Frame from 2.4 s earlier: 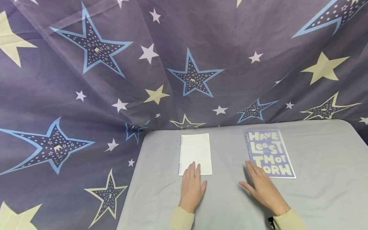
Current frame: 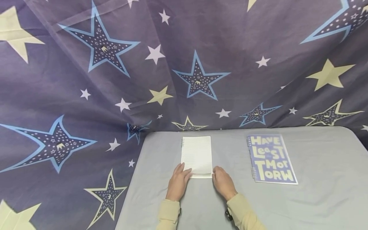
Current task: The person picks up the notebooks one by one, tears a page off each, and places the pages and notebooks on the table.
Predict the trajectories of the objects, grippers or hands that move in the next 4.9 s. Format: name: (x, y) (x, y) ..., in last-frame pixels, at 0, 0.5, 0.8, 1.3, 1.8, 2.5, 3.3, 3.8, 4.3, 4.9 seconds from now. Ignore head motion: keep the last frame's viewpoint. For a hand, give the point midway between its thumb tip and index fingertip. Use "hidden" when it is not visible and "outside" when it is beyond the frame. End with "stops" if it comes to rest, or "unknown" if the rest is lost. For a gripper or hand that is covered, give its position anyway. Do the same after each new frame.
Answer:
white spiral notebook: (197, 157) (196, 157) (196, 157) (199, 160) (204, 164) stops
white notebook page: (197, 155) (195, 155) (196, 155) (199, 156) (204, 159) (204, 161) (202, 160) (202, 160) (204, 165) (202, 164)
left hand: (187, 171) (183, 168) (184, 169) (187, 171) (190, 175) (192, 179) (193, 180) (194, 182) (188, 179) (186, 160)
right hand: (208, 173) (206, 174) (206, 174) (208, 176) (214, 180) (217, 180) (210, 152) (209, 145) (207, 153) (202, 160)

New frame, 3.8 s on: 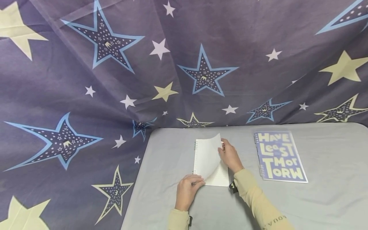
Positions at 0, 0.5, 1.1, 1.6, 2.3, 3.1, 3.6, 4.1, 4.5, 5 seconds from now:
white notebook page: (208, 158) (210, 163) (208, 161) (208, 161) (206, 162) (203, 160) (203, 161) (201, 162) (198, 165) (197, 166)
left hand: (199, 179) (193, 176) (192, 158) (193, 151) (193, 150) (195, 150) (194, 150) (193, 150) (193, 153) (193, 156)
right hand: (215, 142) (213, 150) (208, 157) (207, 159) (205, 161) (202, 164) (202, 165) (199, 167) (197, 172) (198, 174)

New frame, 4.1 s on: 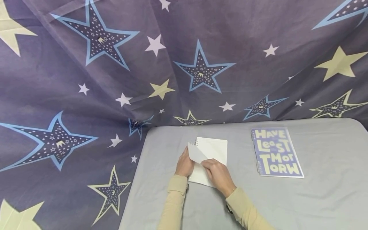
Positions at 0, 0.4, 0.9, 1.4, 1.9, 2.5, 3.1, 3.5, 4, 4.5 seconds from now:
white notebook page: (199, 160) (196, 163) (195, 164) (192, 172) (192, 180) (194, 196) (193, 205) (193, 206) (191, 197) (208, 191)
left hand: (191, 148) (190, 151) (190, 154) (193, 156) (190, 153) (190, 153) (190, 152) (186, 150) (176, 165) (181, 182)
right hand: (197, 165) (195, 170) (196, 172) (196, 179) (202, 187) (201, 206) (200, 218) (201, 212) (207, 190) (216, 177)

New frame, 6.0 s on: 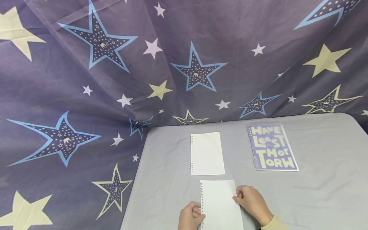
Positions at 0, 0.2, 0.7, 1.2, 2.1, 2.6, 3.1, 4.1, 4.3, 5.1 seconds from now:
left hand: (199, 209) (199, 209) (206, 197) (236, 185) (263, 165) (264, 162) (264, 160) (264, 160) (263, 160) (259, 158)
right hand: (230, 198) (230, 198) (239, 187) (264, 171) (286, 164) (286, 163) (289, 160) (283, 151) (281, 152) (266, 153)

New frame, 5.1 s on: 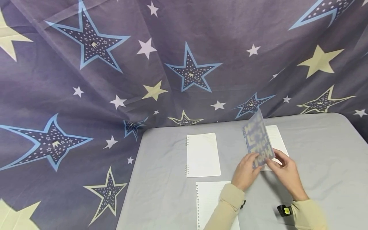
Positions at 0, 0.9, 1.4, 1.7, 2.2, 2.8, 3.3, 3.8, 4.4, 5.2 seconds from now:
purple lettered notebook: (263, 144) (259, 148) (254, 148) (252, 148) (252, 148) (251, 148) (252, 148) (252, 149) (250, 150) (248, 150)
left hand: (254, 159) (240, 151) (228, 148) (223, 151) (216, 155) (214, 161) (229, 150) (249, 152) (246, 157) (246, 158)
right hand: (262, 154) (243, 156) (235, 159) (231, 162) (227, 167) (226, 173) (227, 174) (245, 170) (250, 140) (250, 133)

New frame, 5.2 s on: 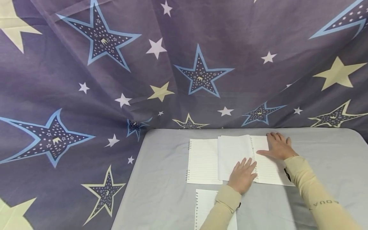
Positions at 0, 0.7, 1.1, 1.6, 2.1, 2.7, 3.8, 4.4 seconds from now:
white notebook page: (272, 160) (273, 160) (273, 160) (272, 161) (271, 161) (270, 163) (274, 173) (279, 184)
right hand: (256, 142) (267, 139) (267, 143) (262, 152) (258, 158) (260, 165) (273, 180) (283, 198)

